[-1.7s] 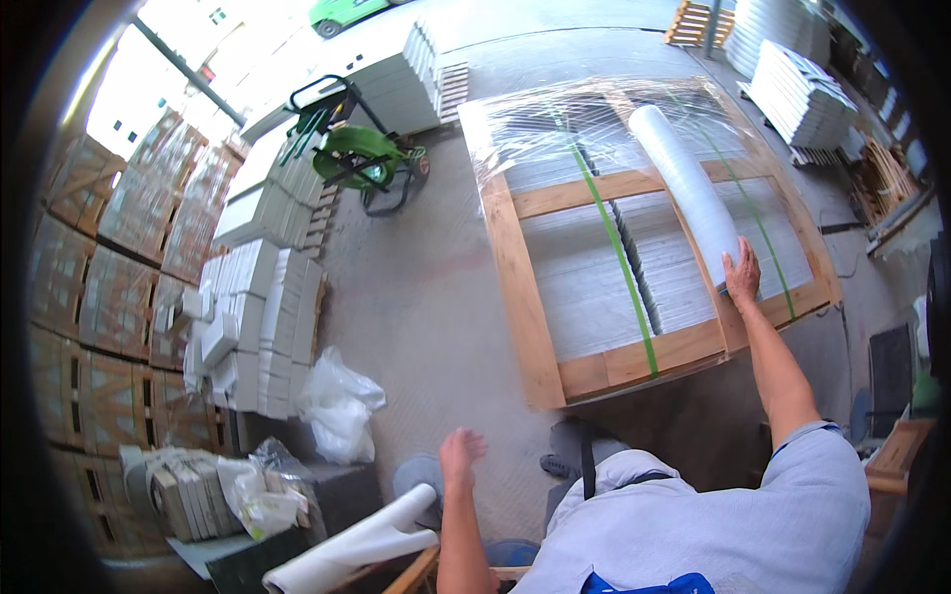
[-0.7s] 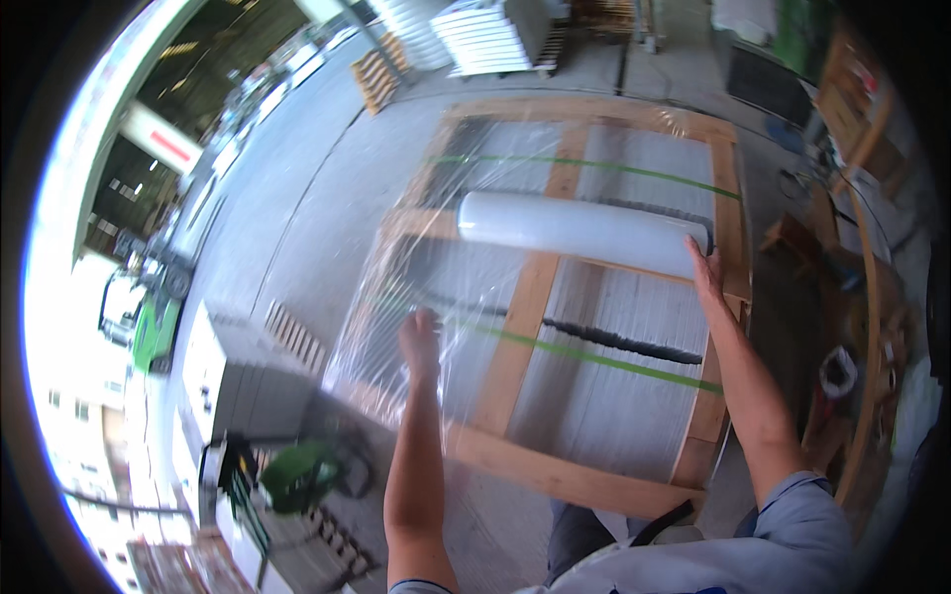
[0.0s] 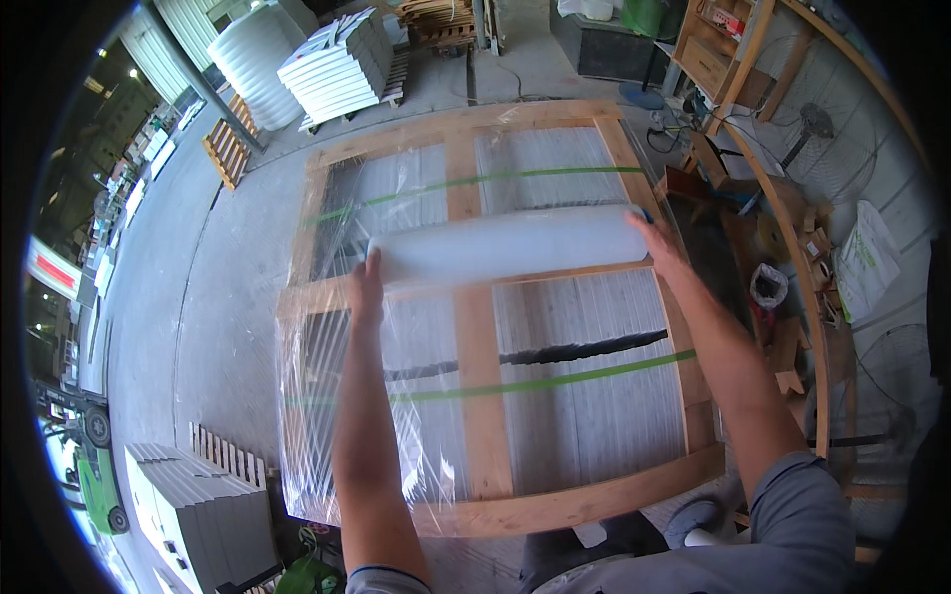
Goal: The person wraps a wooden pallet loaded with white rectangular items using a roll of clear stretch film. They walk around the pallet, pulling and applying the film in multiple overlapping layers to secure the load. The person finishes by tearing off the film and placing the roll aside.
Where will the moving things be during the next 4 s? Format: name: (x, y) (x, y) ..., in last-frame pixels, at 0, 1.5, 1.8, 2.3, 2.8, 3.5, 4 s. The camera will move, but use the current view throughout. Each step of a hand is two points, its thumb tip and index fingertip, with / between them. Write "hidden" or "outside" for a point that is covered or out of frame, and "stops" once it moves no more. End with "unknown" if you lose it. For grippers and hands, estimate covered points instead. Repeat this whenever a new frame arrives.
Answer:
roll of clear stretch film: (508, 248) (570, 552) (558, 564) (546, 516) (538, 502) hidden hidden
left hand: (376, 250)/(379, 262) (409, 543)/(421, 549) (443, 557)/(444, 564) (475, 527)/(465, 518) (465, 494)/(455, 483) (446, 487)/(440, 478) (452, 488)/(449, 481)
right hand: (630, 212)/(632, 221) (712, 499)/(707, 501) (659, 537)/(664, 532) (626, 492)/(629, 479) (617, 480)/(623, 477) (600, 492)/(602, 484) (644, 473)/(644, 470)

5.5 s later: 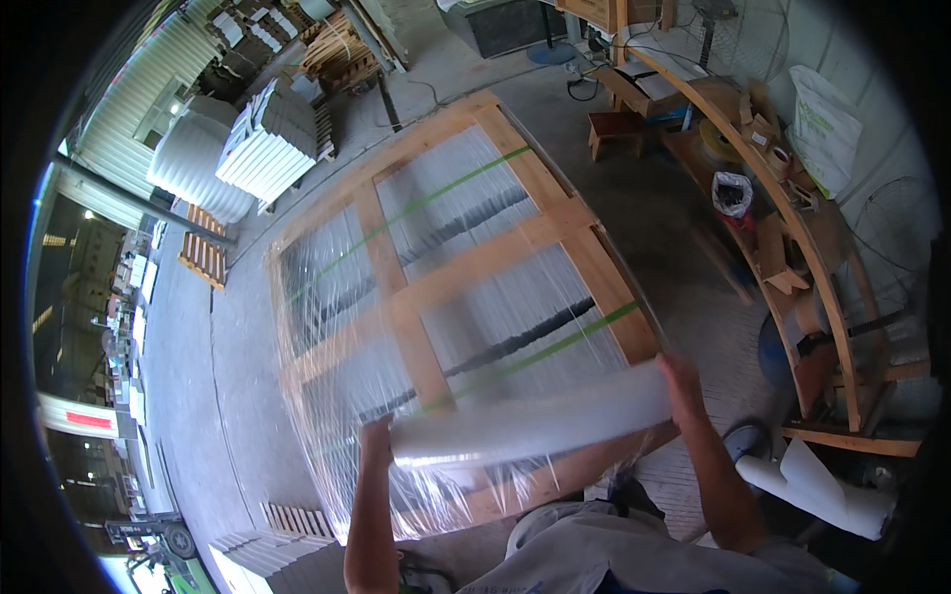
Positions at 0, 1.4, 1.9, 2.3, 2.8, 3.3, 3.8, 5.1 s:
roll of clear stretch film: (530, 422) (478, 188) (454, 177) (457, 161) (462, 167) (456, 186) (454, 190) (455, 161)
left hand: (390, 418)/(389, 414) (480, 401)/(446, 392) (637, 444)/(600, 457) (599, 452)/(586, 457) (452, 528)/(450, 510) (460, 465)/(437, 490) (619, 409)/(597, 444) (511, 151)/(484, 167)
right hand: (663, 354)/(659, 357) (498, 165)/(506, 142) (488, 151)/(496, 132) (488, 137)/(497, 116) (495, 142)/(502, 121) (489, 159)/(500, 140) (477, 166)/(487, 153) (514, 112)/(507, 112)

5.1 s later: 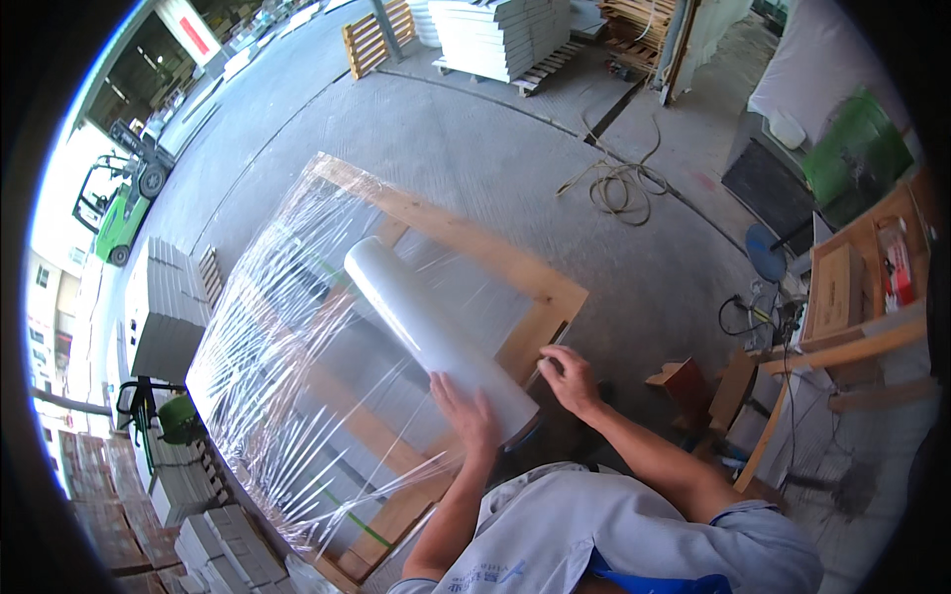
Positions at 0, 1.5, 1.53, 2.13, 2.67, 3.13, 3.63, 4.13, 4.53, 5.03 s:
roll of clear stretch film: (434, 339) (488, 295) (490, 293) (520, 267) (558, 245) (558, 268) (558, 290) (537, 286) hidden hidden
left hand: (481, 393)/(440, 377) (553, 389)/(553, 420) (558, 396)/(562, 417) (606, 360)/(595, 360) (626, 297)/(626, 305) (603, 316)/(603, 327) (591, 328)/(593, 340) (593, 332)/(596, 344) (594, 330)/(597, 341) (601, 329)/(603, 341)
right hand: (547, 364)/(547, 352) (386, 219)/(395, 215) (388, 218)/(396, 215) (415, 182)/(430, 197) (468, 199)/(471, 205) (498, 242)/(491, 242) (553, 294)/(547, 308) (461, 231)/(455, 237) (439, 215)/(439, 224) (470, 246)/(471, 248)

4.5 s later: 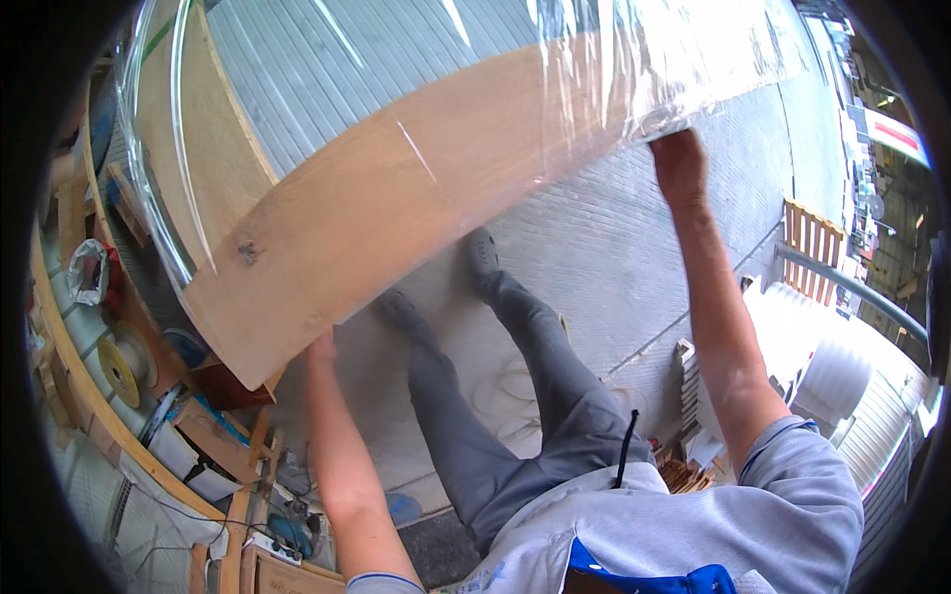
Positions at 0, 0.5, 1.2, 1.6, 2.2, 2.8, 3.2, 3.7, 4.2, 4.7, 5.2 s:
roll of clear stretch film: hidden hidden (482, 357) (420, 325) (208, 20) hidden hidden hidden hidden hidden hidden
left hand: (330, 295)/(319, 290) (324, 309)/(313, 302) (276, 404)/(286, 408) (194, 438)/(224, 446) (44, 286)/(61, 281) unknown
right hand: (660, 128)/(641, 118) (562, 158)/(557, 160) (724, 187)/(709, 177) (718, 32)/(696, 44) unknown

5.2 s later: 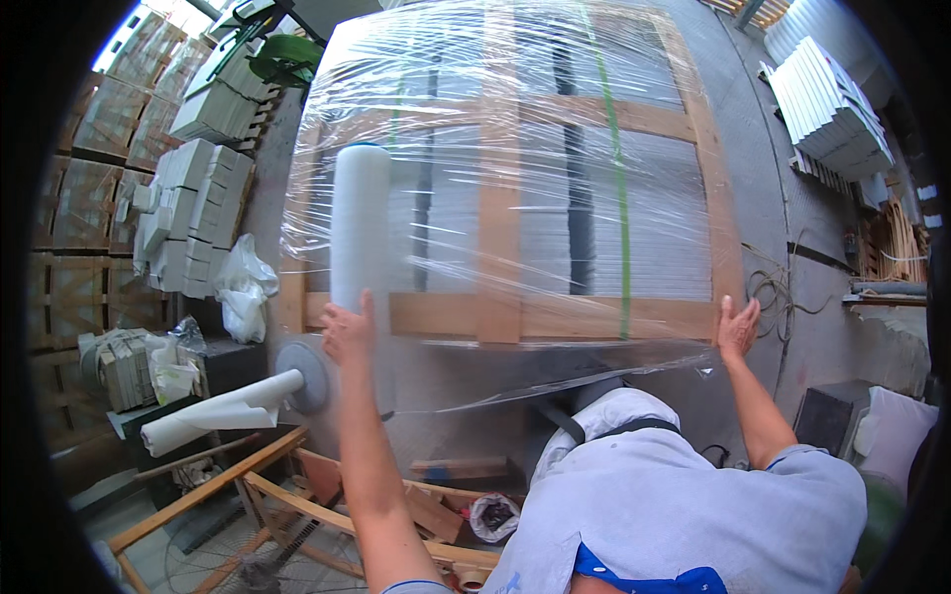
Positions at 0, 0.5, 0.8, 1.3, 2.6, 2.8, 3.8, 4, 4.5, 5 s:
roll of clear stretch film: (361, 267) (367, 275) (370, 282) (366, 285) (376, 287) (366, 280) (298, 277) (317, 280) (354, 278) (351, 272)
left hand: (368, 293)/(333, 312) (379, 304)/(332, 294) (387, 310)/(340, 286) (373, 288)/(339, 250) (383, 133)/(395, 138) (375, 116)/(392, 124) (289, 208)/(299, 199) (308, 217)/(317, 210) (349, 224)/(357, 213) (368, 218)/(367, 217)
right hand: (727, 301)/(755, 299) (696, 318)/(691, 329) (614, 317)/(618, 327) (606, 322)/(601, 329) (386, 413)/(395, 412) (375, 423)/(384, 421) (300, 349)/(319, 362) (325, 347)/(339, 355) (369, 365)/(377, 368) (311, 309)/(325, 316)

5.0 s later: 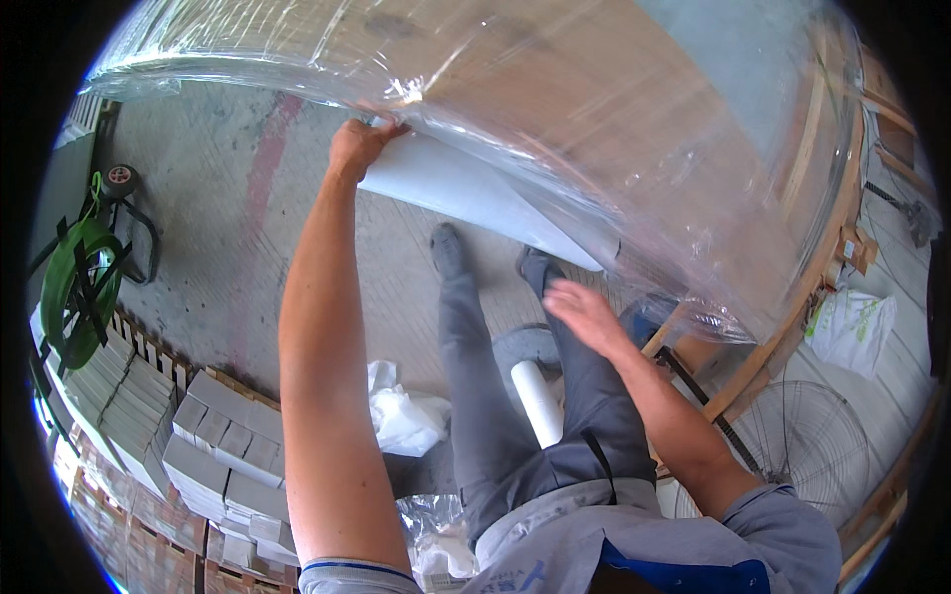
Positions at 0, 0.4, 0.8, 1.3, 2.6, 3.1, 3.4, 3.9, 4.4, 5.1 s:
roll of clear stretch film: (483, 200) (485, 203) (495, 210) (460, 228) (688, 331) (798, 17) hidden hidden hidden hidden
left hand: (398, 123)/(383, 138) (386, 133)/(364, 118) (382, 126)/(360, 121) (378, 129)/(367, 122) unknown
right hand: (551, 299)/(556, 277) (536, 229)/(538, 205) (634, 270)/(637, 248) (636, 242)/(615, 240) (818, 355)/(779, 337) (893, 167)/(863, 157) unknown

